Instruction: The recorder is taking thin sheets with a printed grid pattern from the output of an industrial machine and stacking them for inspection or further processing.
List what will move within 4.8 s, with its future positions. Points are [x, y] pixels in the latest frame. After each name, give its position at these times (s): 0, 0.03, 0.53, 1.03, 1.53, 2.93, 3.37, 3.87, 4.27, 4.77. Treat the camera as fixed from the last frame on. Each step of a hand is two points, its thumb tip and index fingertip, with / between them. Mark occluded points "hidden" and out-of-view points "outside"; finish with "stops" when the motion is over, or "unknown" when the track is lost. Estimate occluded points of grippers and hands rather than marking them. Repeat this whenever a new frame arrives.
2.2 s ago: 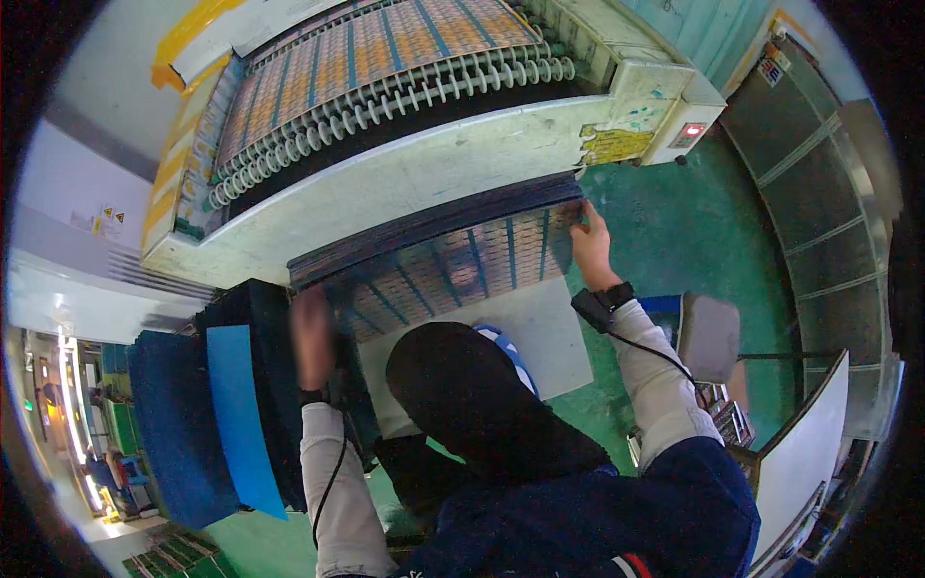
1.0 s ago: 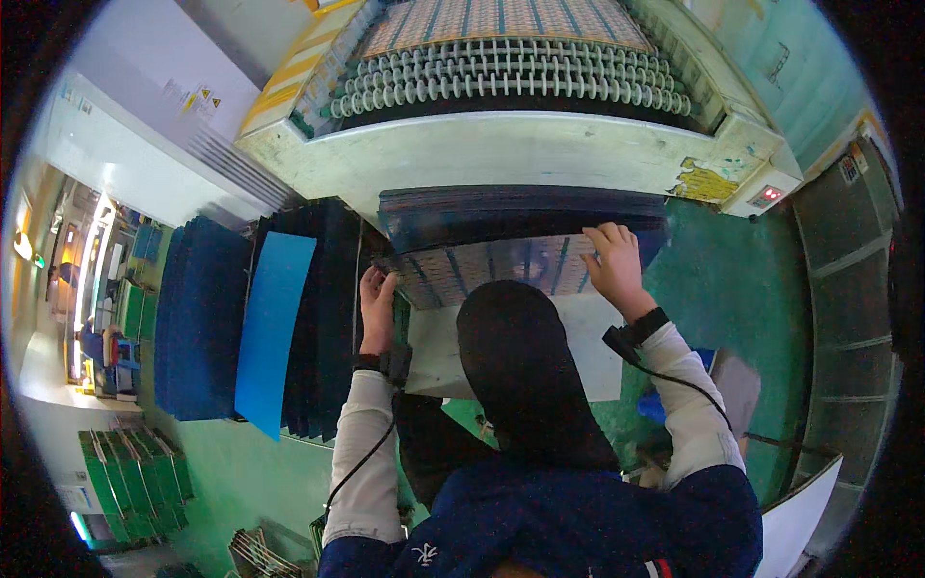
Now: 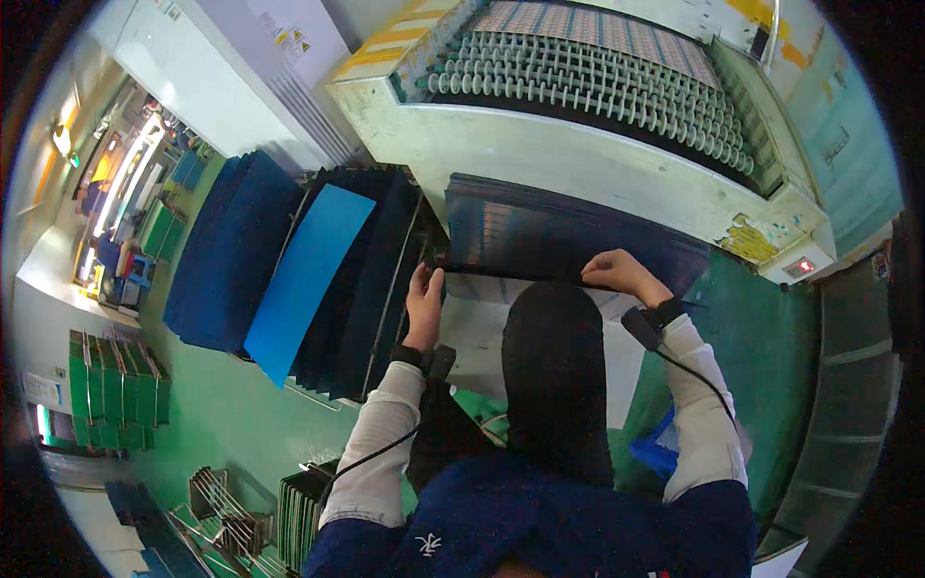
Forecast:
copper grid sheet with blue stripes: [538, 277] [538, 278] [540, 283] [552, 262] [608, 51] [609, 26] stops
copper grid sheet with blue stripes: [506, 289] [506, 289] [508, 290] [509, 291] [511, 291] [541, 284] [561, 286] [523, 161] [613, 96] [592, 105]
left hand: [438, 272]/[427, 264] [439, 272]/[428, 264] [444, 271]/[433, 261] [446, 273]/[436, 264] [442, 273]/[437, 266] [442, 270]/[438, 265] [438, 276]/[434, 270] [424, 333]/[423, 337] [429, 370]/[424, 370] [437, 359]/[438, 362]
right hand: [587, 277]/[588, 276] [588, 277]/[589, 277] [570, 287]/[583, 294] [577, 259]/[585, 258] [696, 88]/[688, 86] [561, 240]/[558, 236] [584, 300]/[587, 298] [636, 220]/[646, 228] [641, 172]/[633, 161] [619, 148]/[612, 153]

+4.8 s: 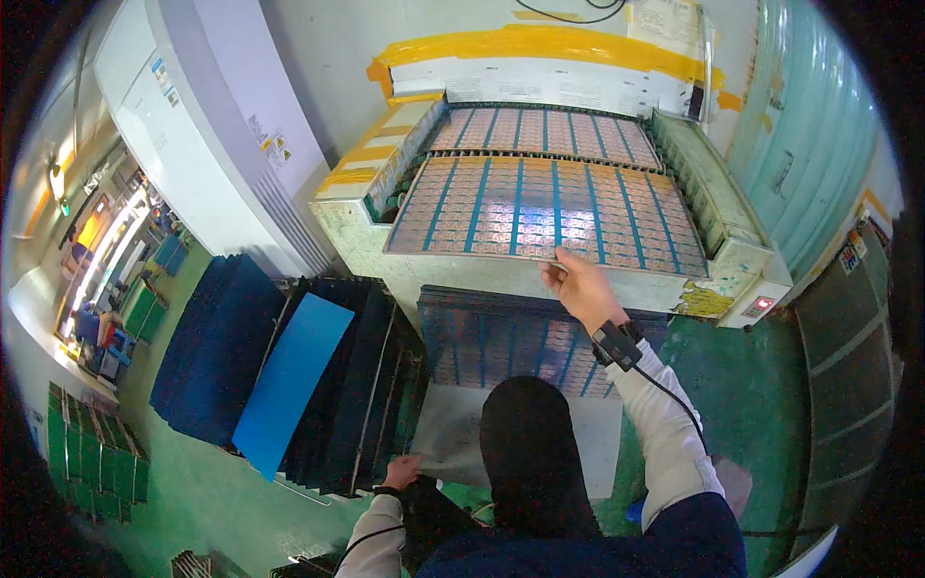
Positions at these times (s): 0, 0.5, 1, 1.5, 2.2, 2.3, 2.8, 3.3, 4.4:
copper grid sheet with blue stripes: [538, 210] [541, 199] [555, 182] stops
copper grid sheet with blue stripes: [528, 347] [528, 347] [531, 346] [553, 346] [551, 353] [551, 353] [541, 366] [510, 372] [536, 214]
left hand: [418, 457]/[419, 460] [424, 387]/[427, 388] [429, 324]/[420, 313] [431, 325]/[423, 311] [420, 342]/[406, 328] [419, 343]/[405, 329] [424, 345]/[416, 342] [416, 363]/[408, 365] [413, 449]/[415, 446]
right hand: [563, 249]/[558, 254] [562, 241]/[551, 256] [666, 324]/[663, 323] [651, 356]/[663, 340] [655, 360]/[663, 344] [653, 361]/[661, 344] [668, 364]/[678, 357] [570, 372]/[570, 359] [578, 267]/[570, 267]

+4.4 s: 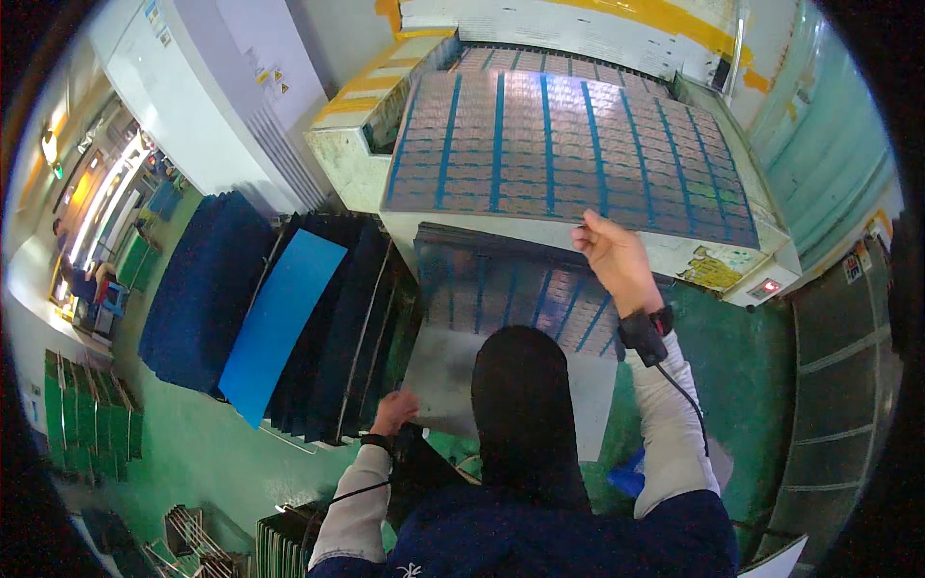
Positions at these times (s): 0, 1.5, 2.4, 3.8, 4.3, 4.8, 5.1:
copper grid sheet with blue stripes: [556, 152] [581, 77] stops
copper grid sheet with blue stripes: hidden hidden hidden [564, 316] [533, 322] [531, 310] [548, 277]
copper grid sheet with blue stripes: hidden [548, 291] [556, 302] [547, 327] hidden hidden hidden
left hand: [404, 395]/[407, 392] [429, 261]/[428, 255] [419, 272]/[405, 263] [411, 289]/[400, 282] [409, 299]/[397, 289] [413, 303]/[402, 293] [415, 303]/[407, 298]
right hand: [594, 216]/[585, 215] [575, 202]/[561, 218] [657, 326]/[667, 311] [592, 318]/[602, 304] [549, 327]/[557, 323] [550, 312]/[560, 310] [581, 279]/[589, 281]

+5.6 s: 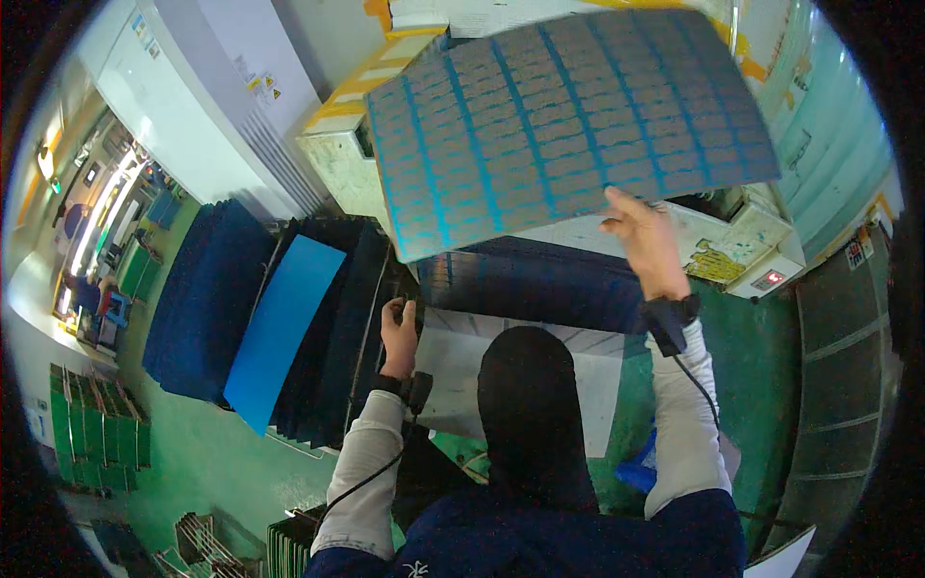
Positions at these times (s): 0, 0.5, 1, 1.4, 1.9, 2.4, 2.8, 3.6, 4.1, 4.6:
copper grid sheet with blue stripes: [567, 130] [567, 127] [589, 119] [585, 91] stops
copper grid sheet with blue stripes: [520, 324] [517, 327] [516, 326] [512, 324] [515, 325] [521, 324] [534, 298] [534, 199] [557, 189] [546, 159]
left hand: [411, 304]/[404, 301] [414, 301]/[406, 297] [413, 300]/[407, 297] [413, 300]/[406, 296] [410, 302]/[403, 299] [413, 306]/[400, 299] [395, 380]/[401, 381] [402, 411]/[407, 418] stops
right hand: [617, 194]/[614, 184] [575, 177]/[568, 185] [576, 175]/[556, 190] [536, 277]/[537, 282] [547, 330]/[548, 323] [549, 329]/[550, 324] [584, 305]/[592, 299] [573, 257]/[570, 257] [612, 241]/[603, 244] [589, 201]/[574, 204]

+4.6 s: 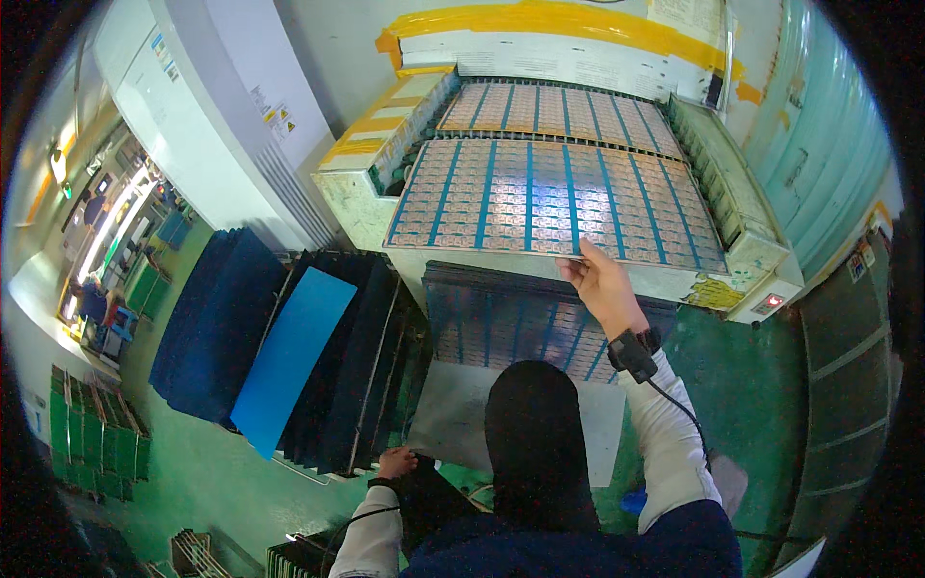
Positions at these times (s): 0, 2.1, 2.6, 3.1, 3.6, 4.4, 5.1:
copper grid sheet with blue stripes: [549, 199] [553, 154] stops
copper grid sheet with blue stripes: [532, 327] [522, 337] [502, 349] [495, 345] [521, 197] [526, 178] [561, 194]
left hand: [406, 446]/[409, 448] [441, 322]/[420, 299] [432, 341]/[412, 317] [437, 365]/[416, 340] [428, 432]/[428, 434] [405, 402]/[410, 405] [445, 299]/[435, 287]
right hand: [589, 240]/[576, 244] [591, 344]/[588, 325] [573, 345]/[575, 335] [570, 341]/[571, 338] [627, 223]/[625, 207] [560, 239]/[558, 246] [583, 232]/[569, 242]

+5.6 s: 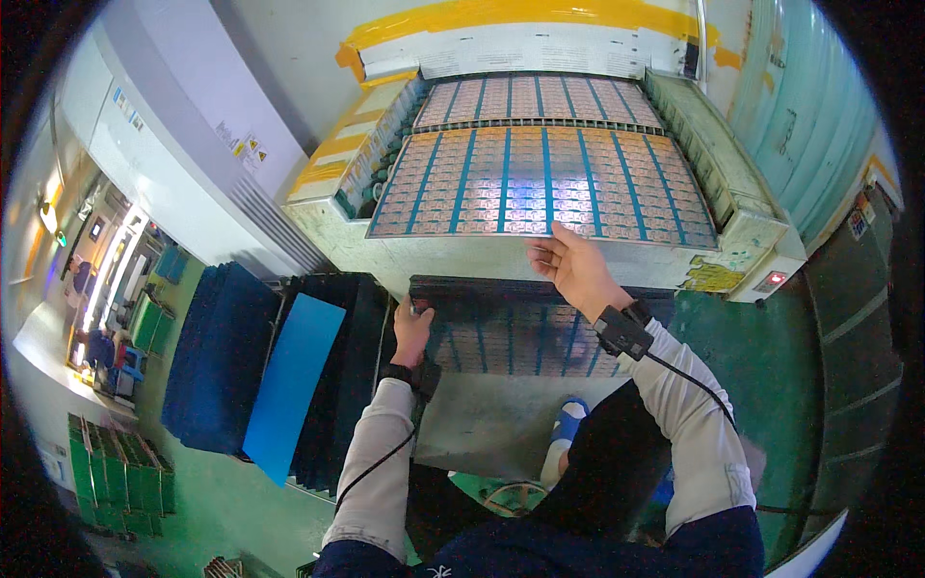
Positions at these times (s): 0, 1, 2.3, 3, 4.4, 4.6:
copper grid sheet with blue stripes: [530, 182] [549, 110] stops
copper grid sheet with blue stripes: [528, 337] [512, 356] [521, 191] [545, 219] [542, 195] [542, 186]
left hand: [431, 311]/[412, 294] [409, 347]/[398, 332] [449, 413]/[443, 405] [448, 412]/[446, 406] [436, 367]/[434, 361] [426, 328]/[421, 320]
right hand: [559, 222]/[549, 233] [548, 330]/[548, 320] [573, 253]/[564, 245] [557, 265]/[551, 263] [569, 235]/[561, 237] [567, 226]/[559, 227]

